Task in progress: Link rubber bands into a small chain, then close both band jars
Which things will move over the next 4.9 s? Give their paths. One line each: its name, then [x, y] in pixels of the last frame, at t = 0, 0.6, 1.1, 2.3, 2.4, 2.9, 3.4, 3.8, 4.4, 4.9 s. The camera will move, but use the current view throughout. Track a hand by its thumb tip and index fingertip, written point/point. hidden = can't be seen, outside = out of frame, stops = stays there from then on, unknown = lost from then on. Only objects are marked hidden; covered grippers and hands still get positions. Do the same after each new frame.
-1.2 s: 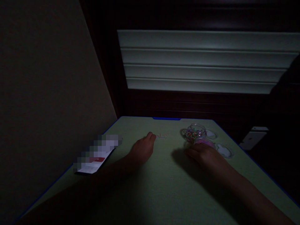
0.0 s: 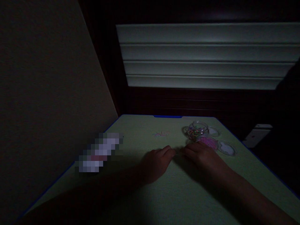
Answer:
small rubber band: [178, 150] [183, 150] [207, 138] [208, 141] hidden hidden hidden hidden hidden hidden
small rubber band: hidden hidden hidden hidden hidden hidden hidden hidden [154, 135] [161, 136]
left hand: [171, 156]/[174, 156] [172, 158]/[174, 158] [171, 158]/[173, 158] [170, 159]/[172, 159] [170, 159]/[173, 159] [169, 157]/[172, 157] [153, 137]/[153, 139] [152, 135]/[152, 138] [152, 134]/[152, 136] [158, 138]/[159, 140]
right hand: [186, 157]/[183, 156] [188, 157]/[188, 161] [215, 142]/[213, 146] [220, 146]/[213, 148] [220, 146]/[213, 148] [199, 150]/[193, 147] [183, 160]/[181, 160] [186, 159]/[183, 160] [187, 160]/[184, 161] [190, 153]/[187, 156]

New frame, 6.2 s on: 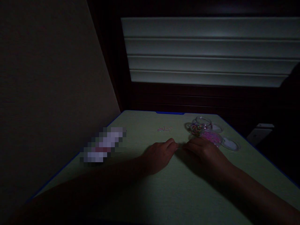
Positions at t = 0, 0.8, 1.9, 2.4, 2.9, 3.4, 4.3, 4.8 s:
small rubber band: [180, 147] [211, 133] [212, 135] hidden hidden hidden hidden hidden
left hand: [174, 150]/[175, 150] [174, 150]/[174, 151] [174, 150]/[175, 151] [174, 150]/[175, 151] [162, 137]/[163, 137] [157, 129]/[157, 130] [158, 131]/[158, 132] [158, 131]/[157, 132]
right hand: [188, 151]/[185, 153] [218, 137]/[214, 137] [220, 139]/[213, 139] [219, 138]/[211, 138] [194, 147]/[193, 150] [194, 149]/[192, 153] [193, 149]/[191, 152] [193, 149]/[193, 154]

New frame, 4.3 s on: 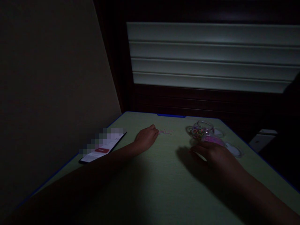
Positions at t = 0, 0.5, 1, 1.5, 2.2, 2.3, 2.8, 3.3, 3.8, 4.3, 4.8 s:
small rubber band: hidden hidden hidden hidden [180, 147] [181, 148] [184, 150] [198, 141] [216, 139] [214, 141] hidden
right hand: [195, 154]/[193, 157] [194, 154]/[195, 159] [195, 154]/[192, 157] [196, 153]/[194, 157] [194, 153]/[189, 152] [193, 155]/[188, 154] [194, 156]/[189, 158] [204, 148]/[202, 151] [228, 145]/[224, 148] [227, 145]/[218, 146] [228, 146]/[219, 147]

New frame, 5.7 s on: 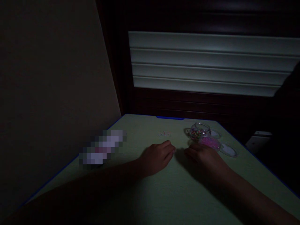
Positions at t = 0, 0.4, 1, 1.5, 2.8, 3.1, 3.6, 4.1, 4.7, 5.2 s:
small rubber band: hidden hidden hidden [158, 133] [177, 147] [178, 147] [180, 148] [186, 147] [211, 140] hidden
left hand: [172, 152]/[174, 153] [156, 136]/[157, 136] [156, 135]/[156, 138] [156, 134]/[157, 137] [170, 150]/[173, 148] [170, 150]/[174, 149] [171, 151]/[175, 150] [171, 151]/[174, 151] [170, 151]/[172, 151] [169, 150]/[172, 150]
right hand: [189, 155]/[189, 160] [188, 155]/[187, 159] [187, 156]/[187, 160] [187, 156]/[186, 160] [189, 152]/[182, 147] [188, 153]/[183, 151] [189, 154]/[186, 156] [192, 151]/[190, 156] [219, 144]/[219, 149] [220, 146]/[217, 150]

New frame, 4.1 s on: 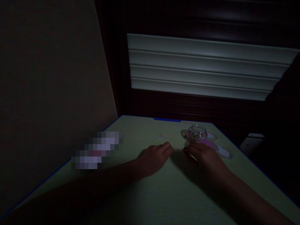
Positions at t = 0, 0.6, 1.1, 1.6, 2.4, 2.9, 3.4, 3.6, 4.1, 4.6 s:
small rubber band: [183, 149] [207, 142] hidden hidden hidden hidden hidden hidden hidden hidden
small rubber band: hidden hidden hidden hidden hidden hidden hidden [163, 138] [175, 149] [178, 151]
left hand: [168, 154]/[171, 153] [167, 153]/[169, 153] [166, 153]/[169, 152] [167, 152]/[168, 153] [155, 139]/[154, 141] [155, 139]/[154, 142] unknown
right hand: [188, 154]/[187, 158] [215, 146]/[215, 152] [216, 148]/[213, 152] [190, 155]/[187, 158] [186, 156]/[183, 159] [186, 157]/[184, 161] [186, 155]/[183, 157] [187, 153]/[181, 149] [186, 154]/[179, 146] [186, 155]/[182, 157]

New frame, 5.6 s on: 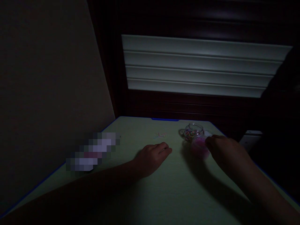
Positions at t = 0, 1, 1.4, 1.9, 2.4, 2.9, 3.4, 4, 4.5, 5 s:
small rubber band: hidden hidden hidden hidden hidden [155, 135] [168, 142] [175, 150] [179, 150] [203, 137]
left hand: [167, 154]/[170, 152] [166, 153]/[169, 152] [166, 152]/[168, 152] [152, 138]/[152, 140] [154, 139]/[153, 142] [153, 137]/[153, 139] [161, 147]/[164, 146] [166, 155]/[170, 153] stops
right hand: [213, 145]/[211, 150] [215, 146]/[209, 147] [209, 142]/[204, 143] [186, 153]/[183, 157] [185, 153]/[182, 156] [185, 153]/[183, 157] [187, 149]/[183, 151] [183, 153]/[178, 153] [185, 152]/[182, 155] [211, 139]/[209, 143]

